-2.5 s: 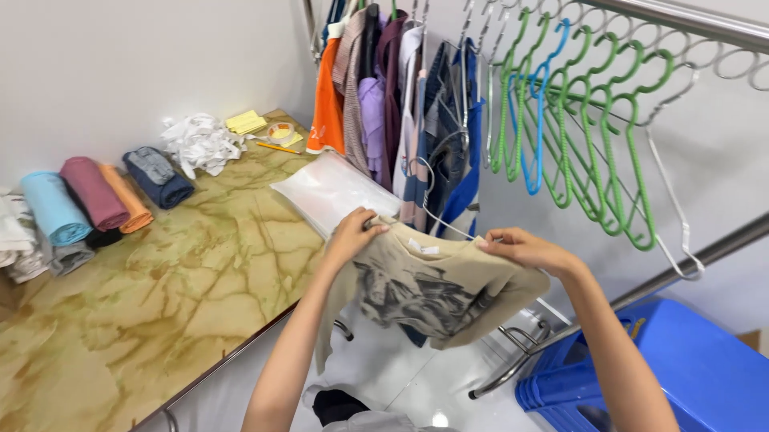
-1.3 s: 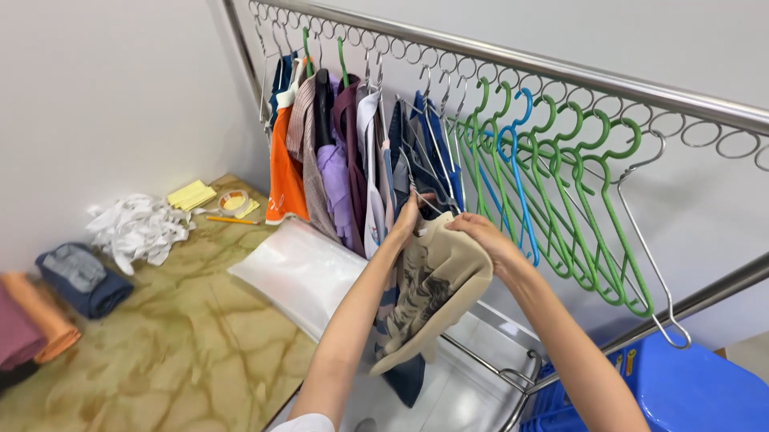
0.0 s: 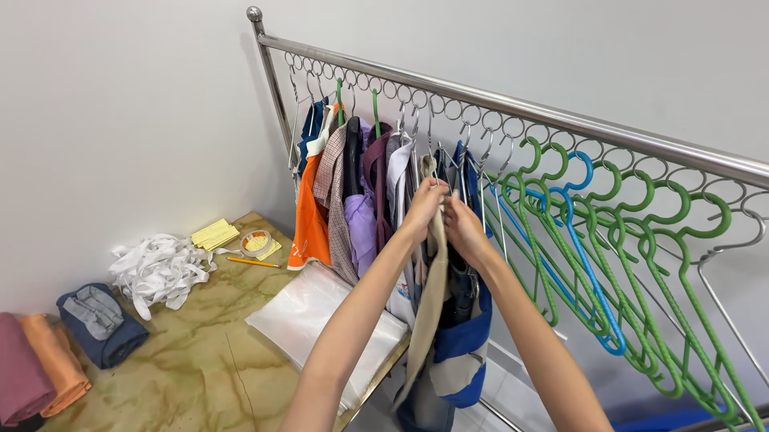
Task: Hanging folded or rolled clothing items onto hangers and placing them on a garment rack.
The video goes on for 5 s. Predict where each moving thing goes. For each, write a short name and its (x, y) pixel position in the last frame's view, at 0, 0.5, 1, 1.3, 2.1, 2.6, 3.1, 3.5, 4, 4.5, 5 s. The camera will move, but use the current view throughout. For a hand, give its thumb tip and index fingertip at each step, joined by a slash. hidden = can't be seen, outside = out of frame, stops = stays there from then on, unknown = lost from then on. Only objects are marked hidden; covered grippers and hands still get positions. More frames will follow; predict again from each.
beige printed T-shirt on a wire hanger: (431, 278) (439, 297) (425, 287) (431, 299) (450, 261) stops
dusty pink T-shirt: (20, 370) (20, 370) (20, 370) (20, 370) (20, 370) (20, 370) (20, 370) (20, 370) (20, 370) (21, 324) outside
blue and gray striped shirt on a hanger: (464, 336) (464, 336) (483, 336) (483, 341) (493, 314) stops
left hand: (447, 187)/(448, 185) (445, 193)/(445, 190) (444, 198)/(414, 183) (459, 232)/(437, 210) (436, 298)/(438, 279) (268, 426)/(274, 405) outside outside outside outside (27, 413)/(69, 403)
right hand: (454, 192)/(437, 199) (449, 220)/(463, 211) (451, 238)/(447, 216) (468, 256)/(457, 224) (488, 297)/(491, 258) (392, 381)/(384, 364) (202, 380)/(201, 370) (92, 398)/(91, 389) (97, 353)/(134, 350) (87, 333)/(101, 338) (106, 419)/(110, 422)

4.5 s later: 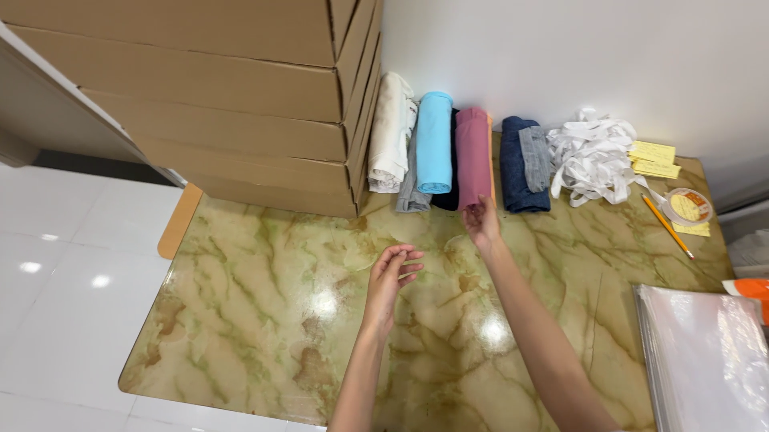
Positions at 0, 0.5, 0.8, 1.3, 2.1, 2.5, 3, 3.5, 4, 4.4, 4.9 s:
dusty pink T-shirt: (473, 158) (450, 271) (485, 316) outside outside outside outside outside outside outside outside
left hand: (402, 254)/(412, 249) (447, 242)/(453, 247) (486, 291)/(481, 286) (602, 425)/(585, 430) outside outside outside outside outside outside outside
right hand: (479, 190)/(479, 201) (492, 311)/(492, 315) (544, 354)/(528, 356) outside outside outside outside outside outside outside outside

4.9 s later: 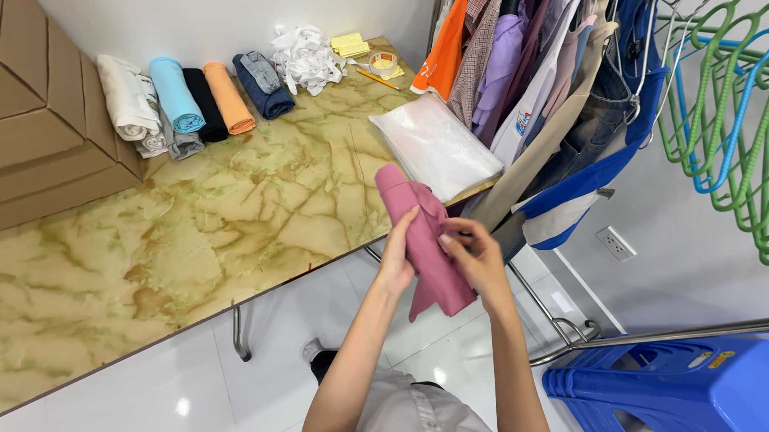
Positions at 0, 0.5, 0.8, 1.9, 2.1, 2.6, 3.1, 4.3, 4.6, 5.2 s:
dusty pink T-shirt: (425, 240) (433, 239) (439, 243) (465, 246) (465, 236) (469, 252) (465, 222) (547, 219) (581, 213) (549, 207)
left hand: (421, 200)/(415, 210) (443, 215)/(437, 219) (443, 217)/(439, 220) (477, 254)/(460, 264) (476, 229)/(463, 222) (477, 202)/(479, 211) (476, 176)/(466, 189) (578, 163)/(587, 179) (555, 130)/(555, 146) (583, 134)/(579, 148)
right hand: (442, 242)/(446, 220) (436, 243)/(443, 248) (437, 250)/(444, 238) (480, 233)/(478, 237) (467, 239)/(467, 237) (499, 245)/(516, 252) (513, 204)/(497, 206) (583, 188)/(576, 190) (677, 202)/(660, 212) (669, 142)/(681, 123)

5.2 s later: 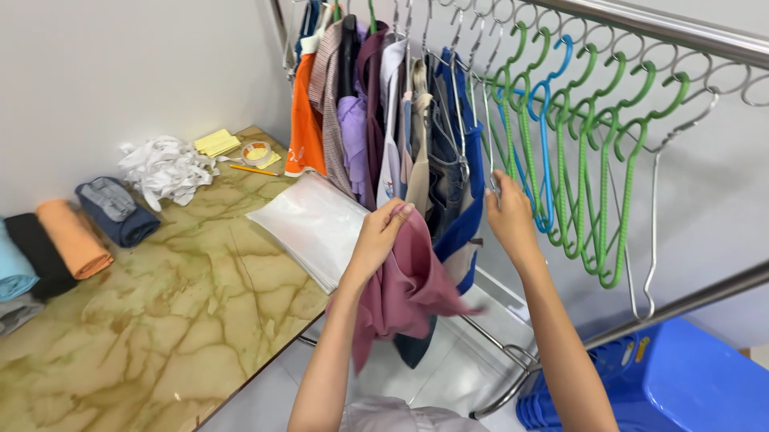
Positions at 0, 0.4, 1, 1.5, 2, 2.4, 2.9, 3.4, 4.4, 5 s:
dusty pink T-shirt: (402, 286) (353, 295) (395, 291) (384, 285) (372, 298) (389, 295) (396, 288) (430, 303) (471, 310) (524, 343)
green plastic hanger: (506, 120) (506, 120) (506, 114) (498, 112) (498, 114) (505, 234) (446, 231) (447, 246) (494, 256) (514, 266)
left hand: (409, 207)/(413, 219) (365, 209)/(370, 224) (402, 208)/(403, 226) (397, 212)/(398, 231) (394, 213)/(394, 231) (411, 223)/(408, 238) (407, 204)/(408, 213) (337, 253)/(339, 237) (423, 248)/(416, 246) (431, 242)/(437, 232)
right hand: (491, 191)/(495, 170) (485, 140)/(480, 141) (501, 151)/(501, 128) (493, 151)/(506, 134) (498, 173)/(499, 176) (519, 218)/(512, 222) (461, 234)/(449, 252) (467, 244)/(478, 263) (551, 297)/(543, 293) (589, 319)/(570, 286)

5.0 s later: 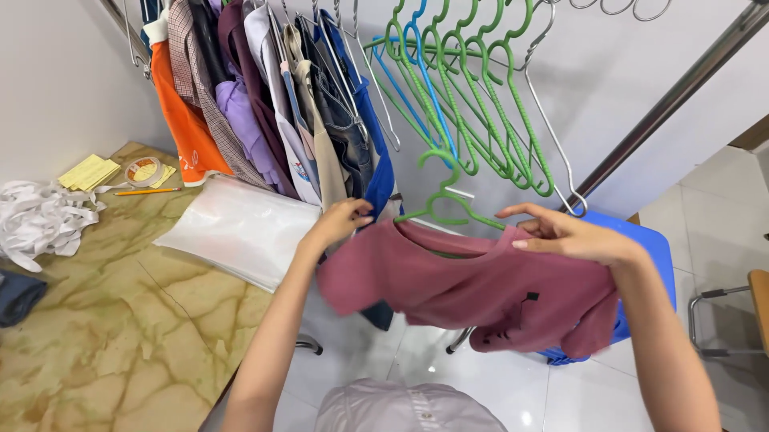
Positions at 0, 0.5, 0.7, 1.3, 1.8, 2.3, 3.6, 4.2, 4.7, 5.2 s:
dusty pink T-shirt: (475, 286) (506, 294) (483, 283) (396, 241) (398, 201) (391, 183) hidden hidden hidden (377, 245)
green plastic hanger: (448, 218) (459, 217) (425, 203) (386, 104) (375, 58) (386, 54) hidden hidden hidden hidden
blue jeans with light cuffs: (17, 296) (17, 296) (17, 296) (17, 296) (17, 296) (17, 296) (17, 296) (17, 296) outside (70, 292)
blue and gray striped shirt on a hanger: (377, 168) (385, 204) (373, 208) (359, 124) (353, 129) (355, 133) hidden hidden hidden hidden
left hand: (368, 221)/(371, 209) (385, 201)/(382, 187) (381, 198)/(374, 185) (381, 167)/(370, 181) (361, 168)/(362, 173) (362, 161)/(358, 175) outside/(26, 300) outside outside (160, 290)/(99, 306)
right hand: (519, 245)/(498, 221) (519, 235)/(489, 222) (476, 226)/(452, 213) (395, 160)/(386, 128) (381, 111)/(370, 87) (388, 117)/(377, 104) (109, 230)/(99, 218) (42, 269)/(89, 267) (85, 268)/(106, 271) (184, 296)/(192, 300)

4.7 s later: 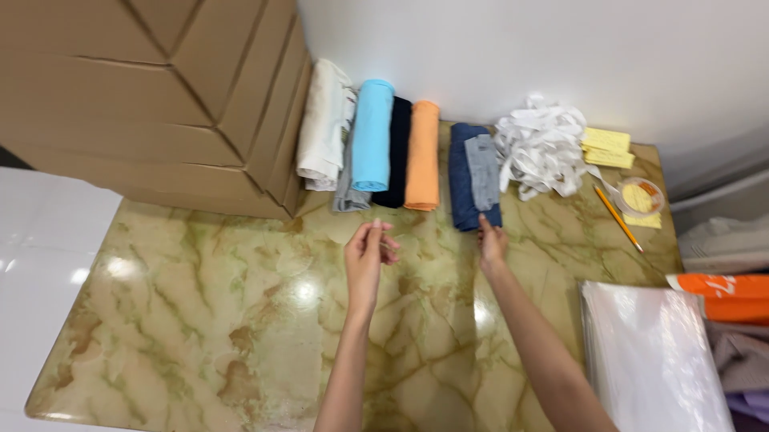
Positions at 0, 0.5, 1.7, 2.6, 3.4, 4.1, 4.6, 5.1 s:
blue jeans with light cuffs: (475, 176) (488, 289) (323, 390) (310, 369) outside outside outside outside
left hand: (377, 223)/(390, 229) (510, 341)/(468, 279) (265, 332)/(266, 331) (253, 308)/(247, 301) (405, 427)/(426, 404) outside outside outside
right hand: (481, 213)/(483, 227) (493, 324)/(490, 327) (438, 403)/(457, 407) (445, 411)/(464, 385) outside outside outside outside

